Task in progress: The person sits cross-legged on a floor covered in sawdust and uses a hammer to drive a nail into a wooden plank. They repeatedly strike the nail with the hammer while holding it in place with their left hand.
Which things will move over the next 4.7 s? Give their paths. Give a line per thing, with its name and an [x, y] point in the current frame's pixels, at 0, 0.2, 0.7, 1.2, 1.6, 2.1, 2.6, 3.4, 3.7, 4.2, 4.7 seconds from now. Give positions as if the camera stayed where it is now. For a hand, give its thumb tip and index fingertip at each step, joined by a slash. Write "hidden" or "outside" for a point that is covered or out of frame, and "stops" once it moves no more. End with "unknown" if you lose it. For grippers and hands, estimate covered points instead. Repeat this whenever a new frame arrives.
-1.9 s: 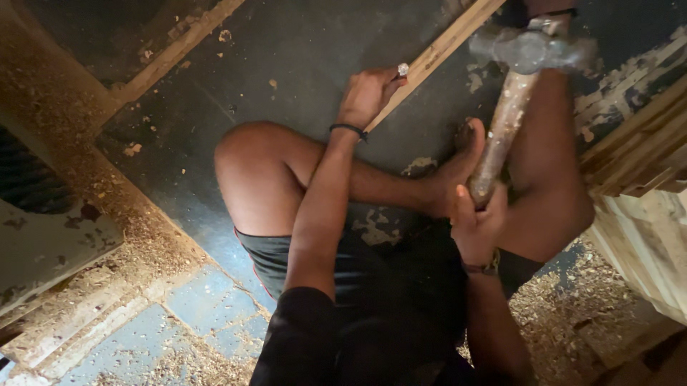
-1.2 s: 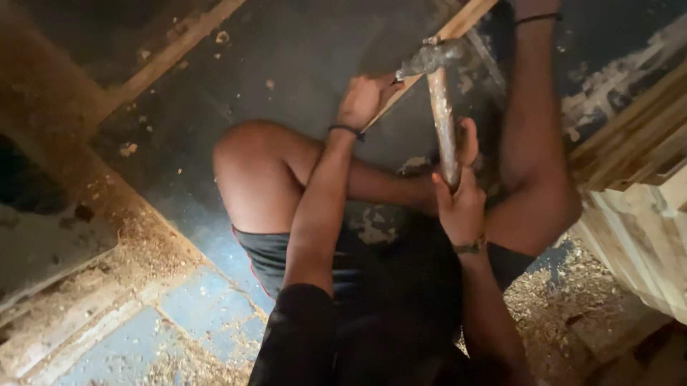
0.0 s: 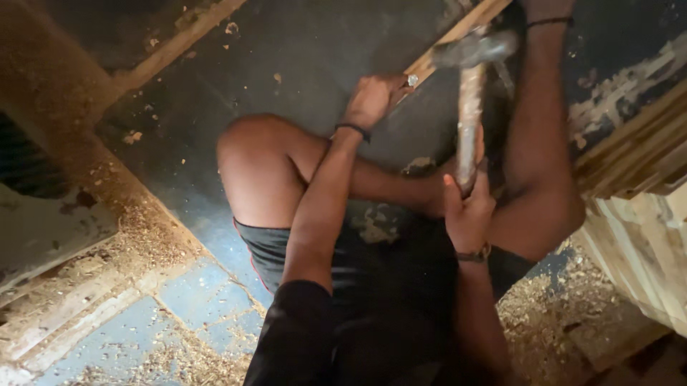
hammer with wooden handle: [470, 102] [518, 119] [638, 208] [459, 121] [508, 161] [626, 203] [518, 121] [621, 190] [467, 121] [602, 154] [532, 132]
right hand: [448, 176]/[462, 176] [466, 191]/[475, 188] [538, 211]/[539, 195] [446, 186]/[467, 181] [466, 220]/[474, 218] [506, 212]/[515, 203] [470, 195]/[477, 196] [506, 205]/[524, 195] [453, 185]/[467, 187] [498, 204]/[510, 195] [473, 184]/[470, 198]

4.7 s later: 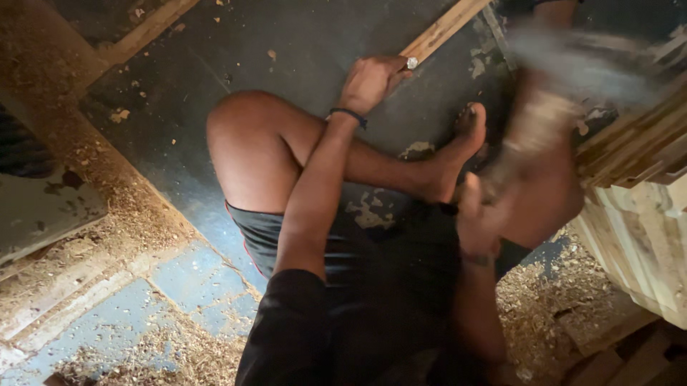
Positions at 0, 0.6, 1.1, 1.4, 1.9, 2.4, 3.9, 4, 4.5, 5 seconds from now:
hammer with wooden handle: [537, 127] [621, 180] [640, 245] [433, 117] [526, 140] [585, 138] [428, 107] [439, 108] [622, 184] [441, 105]
nail-like metal chisel: [409, 65] [401, 68] [402, 67] [405, 67] [399, 65] [402, 60] [390, 72] [395, 68] [394, 66] [399, 71]
left hand: [406, 72]/[406, 63] [403, 73]/[401, 65] [403, 72]/[401, 65] [405, 78]/[402, 68] [400, 70]/[400, 60] [401, 68]/[398, 61] [395, 76]/[393, 72] [395, 77]/[397, 69] stops
right hand: [474, 178]/[470, 193] [500, 200]/[513, 192] [561, 224]/[557, 196] [450, 177]/[468, 179] [460, 195]/[468, 190] [475, 177]/[480, 173] [425, 175]/[440, 176] [428, 182]/[441, 184] [496, 203]/[505, 193] [438, 172]/[452, 169]

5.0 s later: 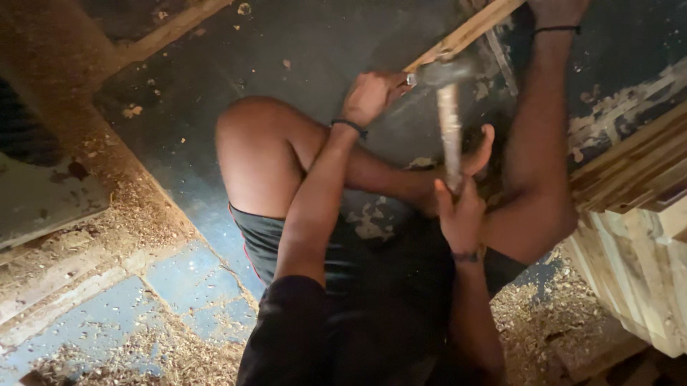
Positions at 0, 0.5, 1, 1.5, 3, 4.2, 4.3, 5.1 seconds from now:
hammer with wooden handle: [449, 116] [625, 245] [491, 144] [604, 168] [422, 158] [421, 169] [422, 168] [414, 164]
nail-like metal chisel: [409, 81] [405, 78] [410, 79] [407, 76] [372, 72] [386, 73] [388, 77] [385, 62]
long narrow wooden plank: [432, 57] [432, 57] [432, 57] [432, 57] [432, 57] [432, 57] [432, 57] [409, 74]
left hand: [407, 86]/[406, 77] [406, 86]/[405, 77] [401, 86]/[406, 78] [405, 87]/[404, 79] [373, 79]/[368, 80] [391, 78]/[387, 71] [392, 81]/[389, 73] [392, 70]/[395, 60]
right hand: [442, 180]/[456, 178] [503, 225]/[510, 211] [453, 190]/[465, 188] [499, 211]/[491, 222] [416, 193]/[408, 200] [410, 194]/[406, 197] [408, 193]/[406, 196] [403, 191]/[405, 200]

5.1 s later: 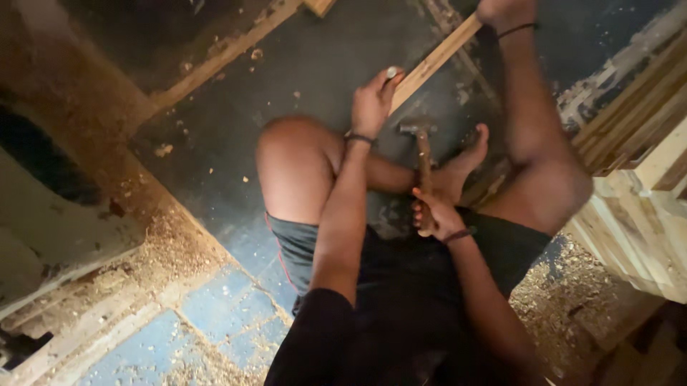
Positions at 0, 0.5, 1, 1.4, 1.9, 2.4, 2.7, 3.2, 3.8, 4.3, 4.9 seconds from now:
hammer with wooden handle: [423, 166] [424, 171] [423, 166] [420, 167] [433, 167] [485, 157] [468, 141] [532, 109] [553, 99] [484, 114] [601, 125]
nail-like metal chisel: [390, 76] [390, 69] [385, 85] [381, 80] [393, 91] [396, 79] [408, 73] [407, 77] [411, 79] [407, 82] [413, 83]
long narrow wooden plank: [414, 79] [399, 86] [432, 60] stops
left hand: [397, 82]/[397, 74] [397, 75]/[395, 69] [391, 87]/[390, 82] [387, 85]/[387, 78] [396, 92]/[393, 85] [401, 83]/[398, 79] [411, 79]/[409, 72] [412, 82]/[410, 76] [410, 83]/[409, 77] stops
right hand: [416, 192]/[419, 201] [425, 189]/[418, 197] [420, 184]/[419, 186] [420, 180]/[413, 184] [423, 185]/[424, 182] [451, 176]/[462, 167] [445, 162]/[451, 157] [486, 132]/[501, 118] [494, 111]/[514, 102] [463, 129]/[475, 116] [556, 117]/[565, 107]

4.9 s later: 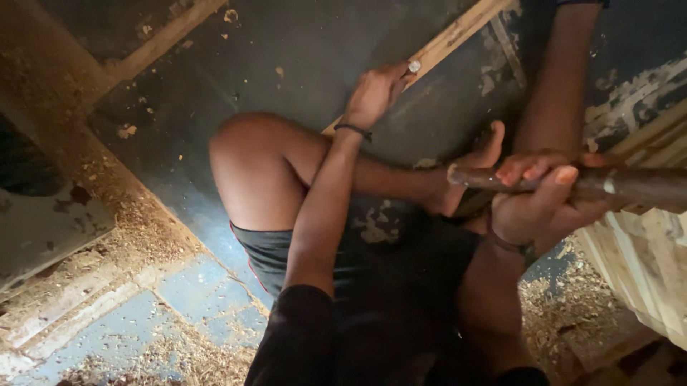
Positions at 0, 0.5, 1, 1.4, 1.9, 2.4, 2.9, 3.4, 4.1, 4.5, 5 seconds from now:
hammer with wooden handle: [623, 184] [476, 116] [600, 183] [597, 160] [510, 137] [619, 187] [495, 124] [597, 200] [470, 118] [532, 150] [591, 154]
right hand: [565, 163]/[582, 147] [459, 143]/[477, 133] [531, 171]/[540, 161] [524, 152]/[537, 145] [474, 157]/[483, 156] [554, 169]/[561, 158] [470, 150]/[491, 138] [529, 185]/[531, 175] [453, 143]/[472, 136] [481, 170]/[490, 161] [522, 150]/[535, 141]

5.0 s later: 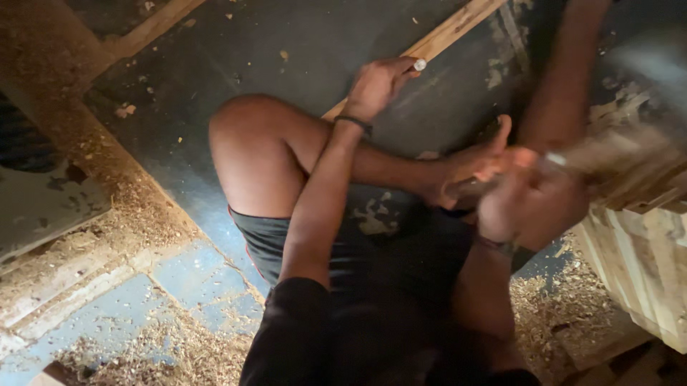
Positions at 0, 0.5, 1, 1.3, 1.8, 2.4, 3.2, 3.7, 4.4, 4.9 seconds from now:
hammer with wooden handle: [596, 153] [479, 119] [626, 185] [494, 104] [479, 114] [525, 113] [525, 129] [477, 101] [541, 137] [509, 121]
nail-like metal chisel: [416, 68] [404, 61] [406, 65] [409, 60] [399, 58] [405, 60] [394, 63] [400, 64] [394, 67] [400, 70]
left hand: [410, 72]/[414, 61] [408, 66]/[405, 59] [406, 71]/[405, 62] [407, 69]/[407, 58] [403, 65]/[402, 57] [405, 67]/[404, 58] [399, 67]/[397, 57] [399, 71]/[397, 61] [396, 73]/[394, 64] [395, 78]/[397, 64]
right hand: [527, 149]/[540, 140] [459, 148]/[463, 150] [566, 179]/[570, 163] [463, 139]/[479, 132] [453, 149]/[468, 140] [473, 138]/[485, 131] [476, 151]/[486, 141] [454, 133]/[472, 125] [485, 160]/[513, 135] [468, 142]/[480, 134]

